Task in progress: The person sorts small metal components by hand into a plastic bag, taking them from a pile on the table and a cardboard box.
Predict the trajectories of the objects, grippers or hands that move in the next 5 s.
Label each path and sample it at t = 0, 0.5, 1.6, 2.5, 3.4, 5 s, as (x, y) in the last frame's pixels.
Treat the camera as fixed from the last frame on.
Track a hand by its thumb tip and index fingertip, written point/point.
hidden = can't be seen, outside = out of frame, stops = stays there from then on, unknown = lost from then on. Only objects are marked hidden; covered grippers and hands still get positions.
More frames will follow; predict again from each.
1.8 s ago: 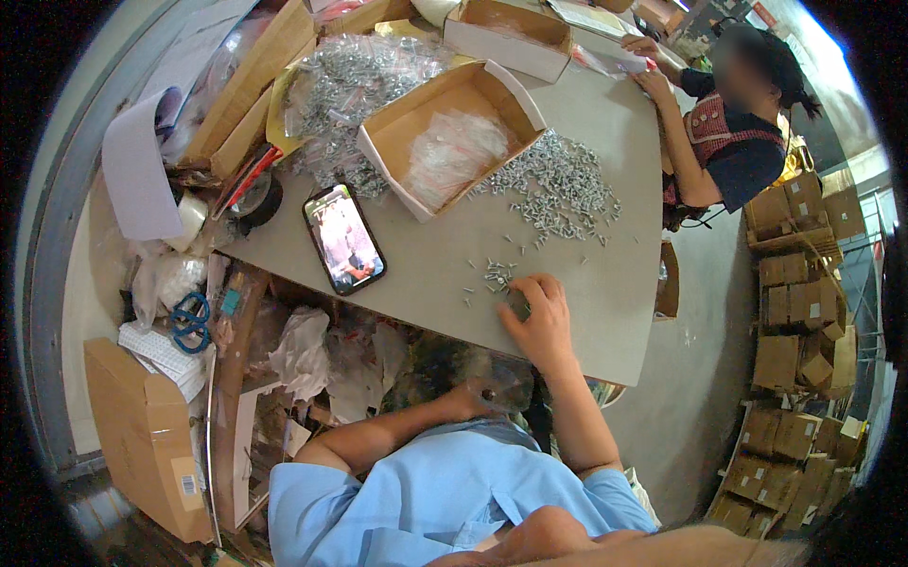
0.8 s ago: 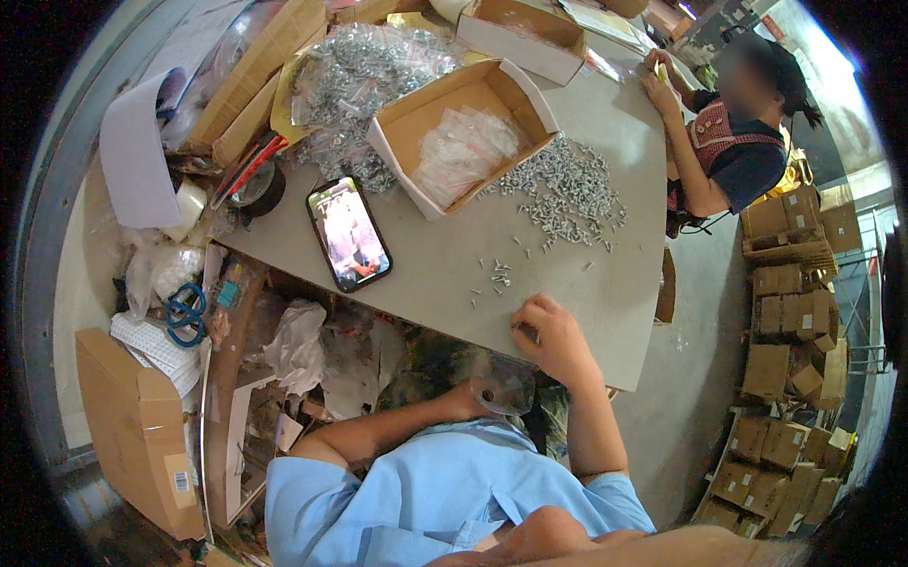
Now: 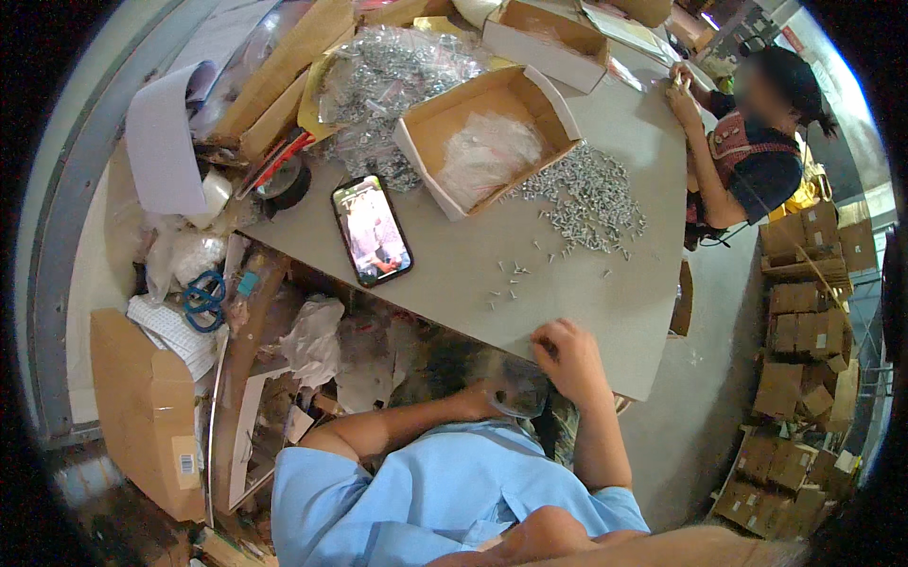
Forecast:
small bunch of silver screws: hidden hidden hidden hidden (558, 221) (568, 333)
left hand: (509, 416)/(509, 400) (508, 400)/(506, 390) (501, 366)/(500, 362) (455, 122)/(455, 111) (460, 339)/(460, 335) (511, 418)/(502, 402)
right hand: (536, 348)/(539, 339) (532, 365)/(536, 358) (519, 383)/(522, 372) (549, 350)/(556, 347) (528, 242)/(543, 211) (565, 337)/(567, 321)

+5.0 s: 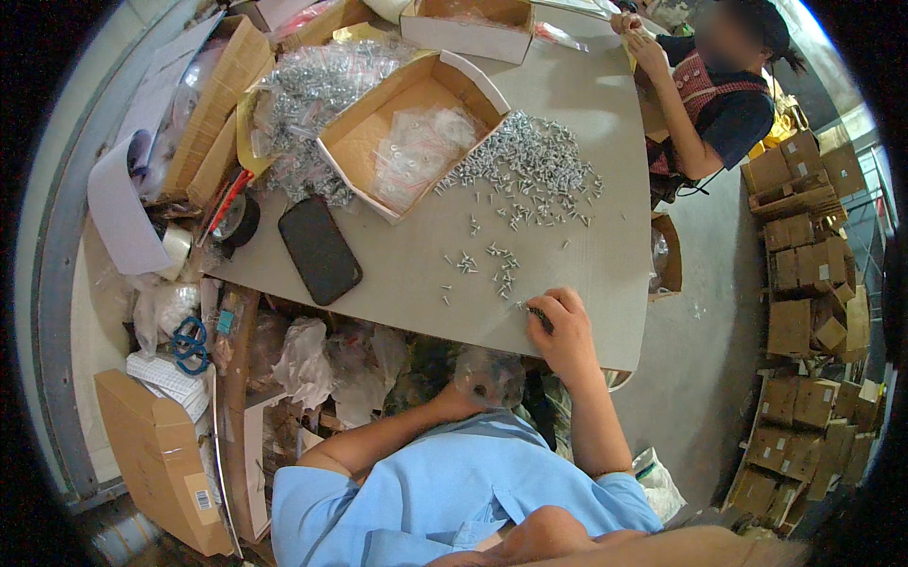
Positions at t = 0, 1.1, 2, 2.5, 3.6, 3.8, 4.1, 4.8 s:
small bunch of silver screws: (538, 315) (525, 300) (514, 312) (511, 260) (508, 293) (506, 358) (515, 353) (445, 388)
left hand: (501, 408)/(491, 393) (502, 407)/(501, 389) (503, 409)/(496, 396) (501, 409)/(499, 386) (503, 409)/(498, 398) (499, 407)/(498, 396) (499, 398)/(497, 388) (464, 420)/(479, 380)
right hand: (535, 319)/(534, 302) (506, 305)/(510, 289) (505, 320)/(509, 300) (513, 270)/(515, 249) (501, 297)/(510, 288) (502, 358)/(506, 345) (502, 358)/(506, 348) (468, 405)/(464, 396)

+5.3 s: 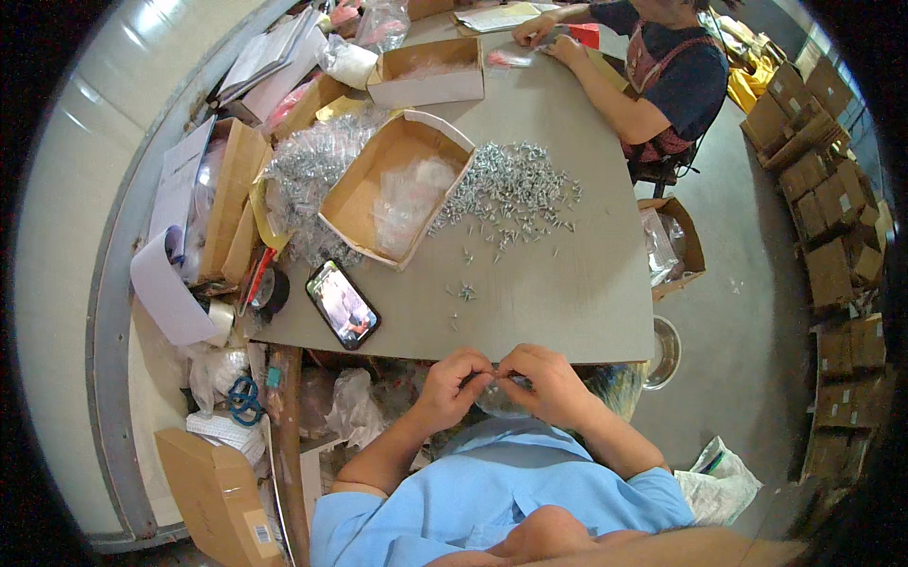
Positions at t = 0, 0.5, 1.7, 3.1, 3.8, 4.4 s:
small clear plastic bag: (494, 383) (322, 210) hidden hidden hidden hidden
small clear plastic bag: hidden hidden (490, 301) (471, 400) hidden hidden
small bunch of silver screws: hidden hidden hidden (502, 310) (486, 315) (469, 324)
left hand: (491, 378)/(487, 374) (346, 184)/(342, 181) (485, 288)/(485, 280) (467, 407)/(466, 405) (535, 426)/(540, 402) (538, 424)/(540, 401)
right hand: (502, 386)/(505, 373) (541, 342)/(546, 337) (517, 348)/(524, 333) (496, 314)/(494, 301) (478, 328)/(476, 308) (459, 322)/(462, 303)

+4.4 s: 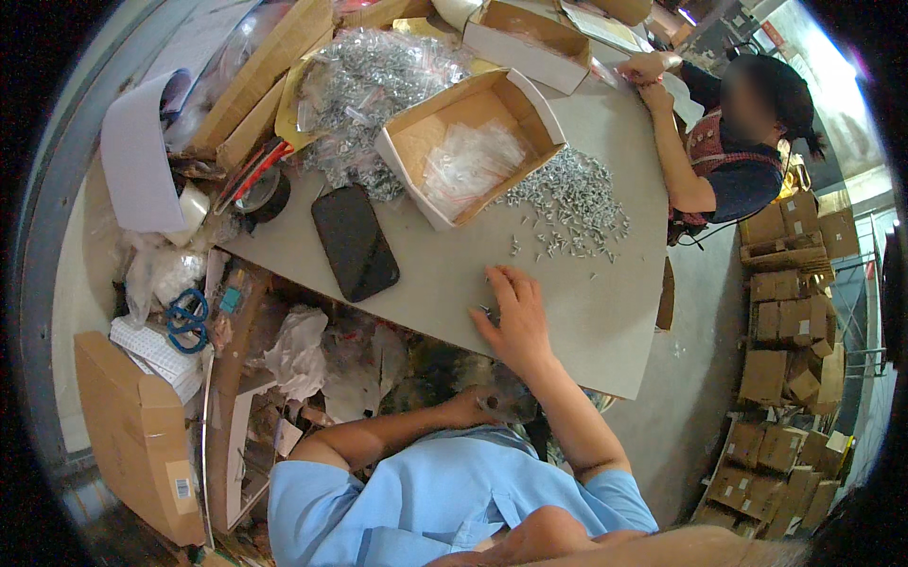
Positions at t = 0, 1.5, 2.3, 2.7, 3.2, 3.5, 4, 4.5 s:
small clear plastic bag: hidden hidden hidden hidden hidden hidden (436, 388) (507, 381)
small bunch of silver screws: (491, 313) (551, 255) (551, 328) (589, 263) (542, 378) (552, 377) (434, 391) hidden
left hand: (501, 425)/(507, 402) (502, 421)/(499, 403) (501, 423)/(499, 411) (501, 418)/(495, 406) (500, 419)/(496, 406) (496, 410)/(493, 397) (449, 419)/(457, 390) (494, 384)/(497, 373)
right hand: (481, 307)/(491, 289) (540, 263)/(555, 244) (543, 330)/(543, 318) (588, 266)/(591, 251) (537, 374)/(537, 366) (540, 379)/(540, 373) (497, 405)/(497, 395) (521, 395)/(525, 386)

